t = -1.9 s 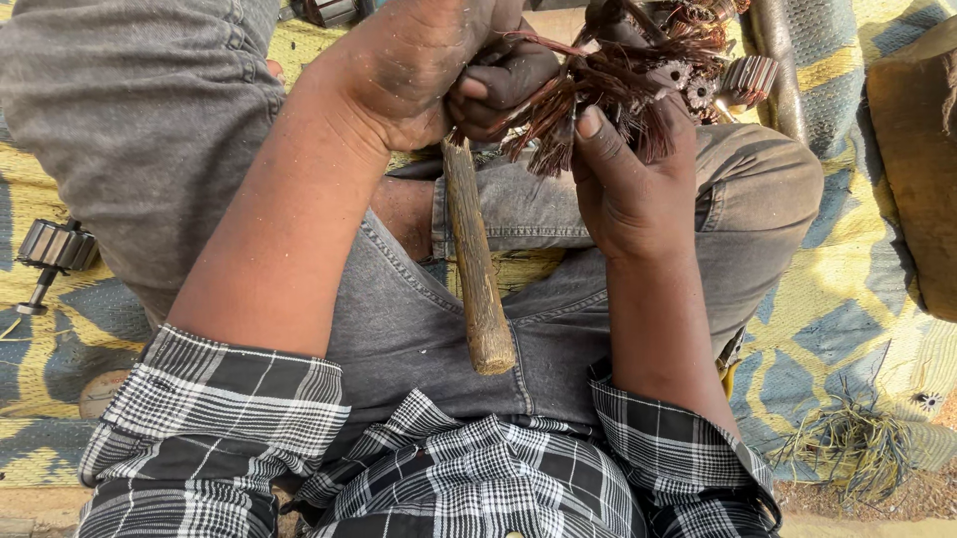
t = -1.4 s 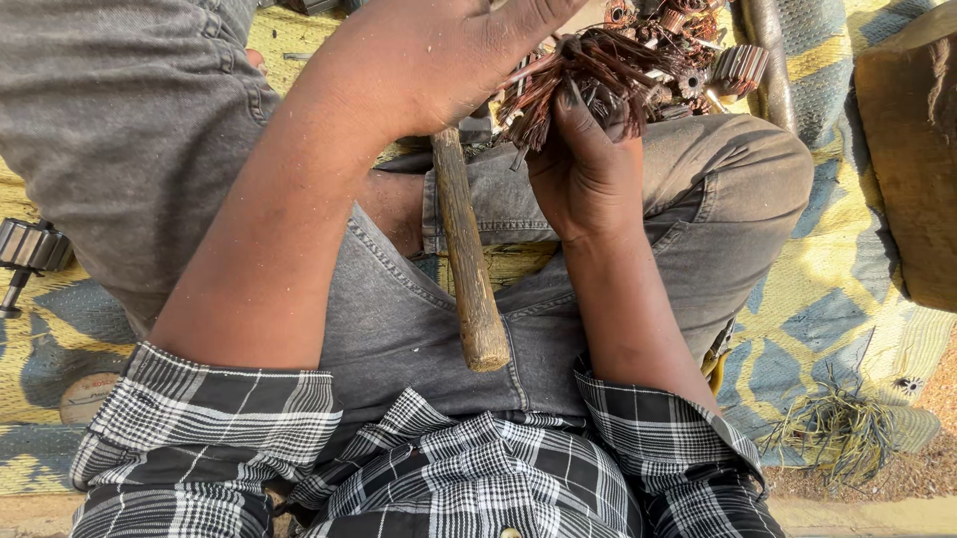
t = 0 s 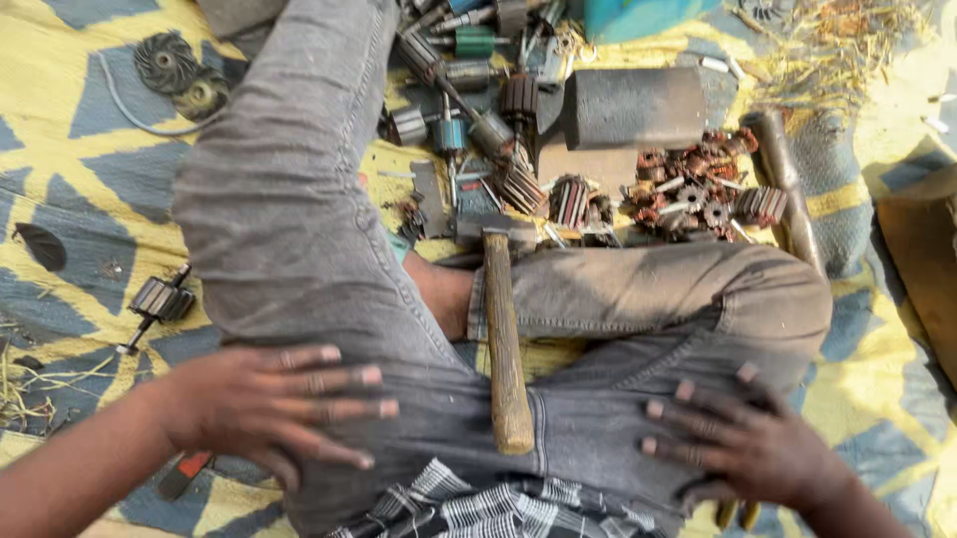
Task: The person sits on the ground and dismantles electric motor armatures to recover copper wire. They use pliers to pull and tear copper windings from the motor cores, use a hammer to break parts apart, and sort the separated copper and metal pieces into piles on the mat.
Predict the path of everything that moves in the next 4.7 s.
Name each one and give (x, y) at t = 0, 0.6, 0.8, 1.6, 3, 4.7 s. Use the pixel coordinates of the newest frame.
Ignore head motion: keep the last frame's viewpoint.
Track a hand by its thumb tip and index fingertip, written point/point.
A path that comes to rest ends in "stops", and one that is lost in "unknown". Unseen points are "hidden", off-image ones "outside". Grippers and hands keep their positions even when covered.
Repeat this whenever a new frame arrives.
dark red motor armature: hidden hidden hidden (669, 266) (584, 206) hidden
copper-striped steel armature: (519, 187) (519, 187) (519, 187) (519, 187) (664, 187) (534, 197)
left hand: (282, 492)/(366, 458) (235, 252)/(277, 145) unknown
right hand: (677, 503)/(641, 443) (857, 328)/(911, 293) (833, 318)/(872, 304) (763, 269)/(768, 266) (663, 194)/(706, 169) (555, 227)/(582, 218)

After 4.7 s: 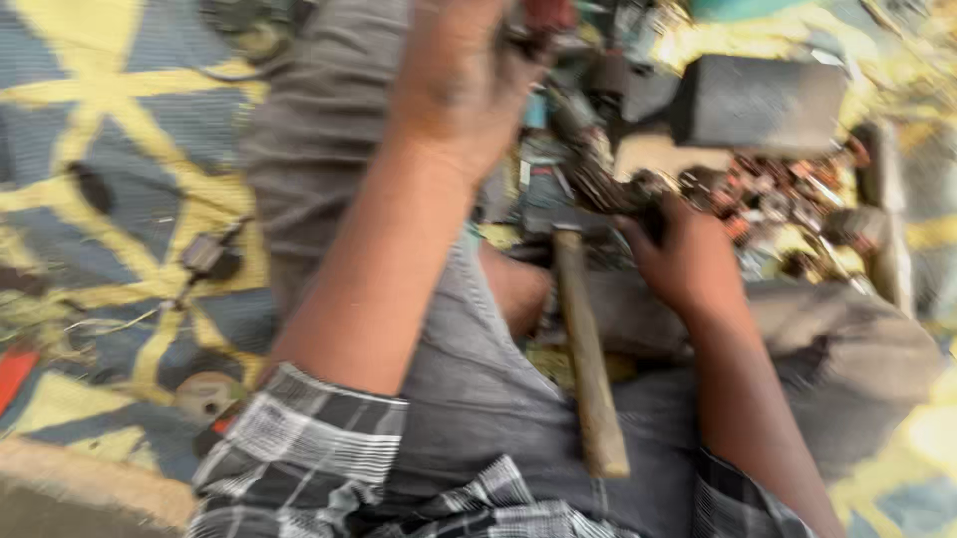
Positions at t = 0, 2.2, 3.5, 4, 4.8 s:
yellow-handled pliers: (823, 536) (823, 536) (643, 208) (639, 210) (613, 234)
dark red motor armature: hidden hidden (578, 113) (561, 110) (584, 131)
right hand: (626, 224)/(654, 218) (855, 491)/(889, 512) (641, 242)/(670, 217) (630, 250)/(657, 225) (598, 262)/(613, 258)

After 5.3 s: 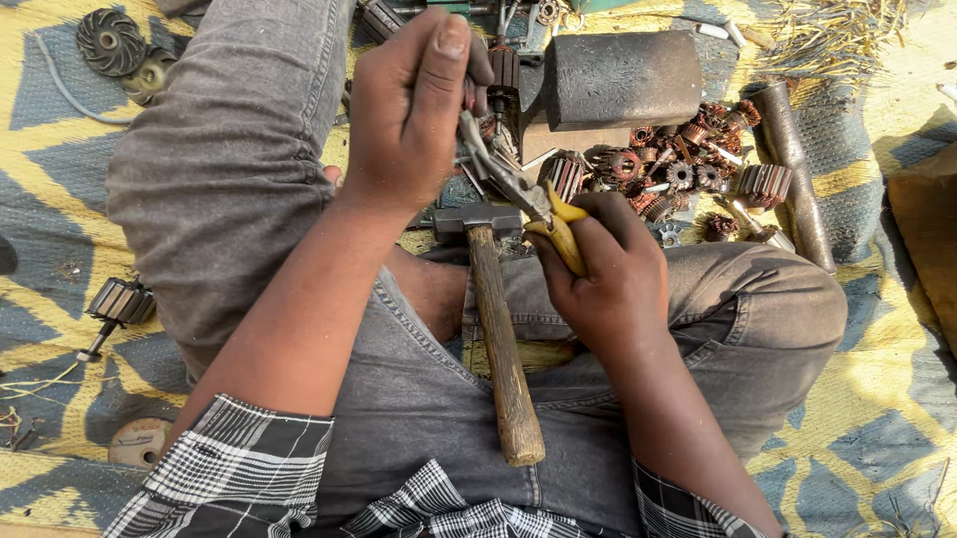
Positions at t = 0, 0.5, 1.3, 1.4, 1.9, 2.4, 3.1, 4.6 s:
wooden-handled hammer: (498, 329) (498, 329) (498, 329) (498, 329) (498, 329) (498, 329) (498, 329) (711, 298)
yellow-handled pliers: (543, 211) (525, 220) (667, 165) (667, 172) (569, 188) (564, 185) (550, 210) (557, 228)
dark red motor armature: (470, 102) (512, 134) (573, 179) (553, 156) (444, 33) (456, 82) (509, 52) (620, 72)
left hand: (451, 36)/(479, 82) (466, 93)/(469, 70) (570, 133)/(558, 138) (598, 163)/(580, 164) (427, 18)/outside (428, 20)/(470, 38) (538, 97)/(520, 5) (625, 121)/(627, 52)
right hand: (508, 261)/(521, 252) (542, 258)/(503, 274) (599, 200)/(607, 197) (590, 200)/(607, 201) (554, 220)/(546, 208) (547, 215)/(540, 204) (542, 234)/(554, 227) (705, 230)/(723, 151)

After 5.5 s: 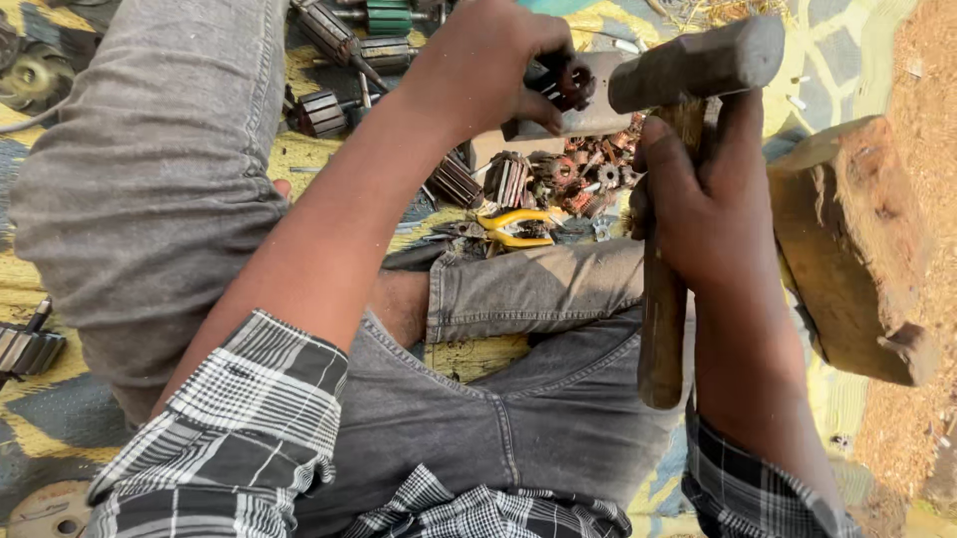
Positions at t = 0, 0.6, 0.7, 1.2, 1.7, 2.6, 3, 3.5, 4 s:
wooden-handled hammer: (673, 202) (697, 247) (707, 271) (668, 453) (711, 395) stops
dark red motor armature: (562, 85) (564, 86) (564, 74) (591, 107) (510, 135) (525, 181) (543, 180) (486, 140) (545, 177)
left hand: (557, 131)/(554, 64) (561, 131)/(564, 53) (574, 124)/(580, 42) (582, 28)/(622, 93) (491, 109)/(503, 138) (544, 159)/(513, 159) (554, 157)/(514, 146) (485, 93)/(504, 124) (542, 220)/(557, 80)
right hand: (677, 121)/(720, 66) (716, 192)/(759, 149) (728, 227)/(774, 188) (705, 367)/(738, 350) (537, 181)/(563, 148) (508, 215)/(494, 220) (577, 157)/(579, 152) (542, 207)/(540, 173) (613, 151)/(564, 135)

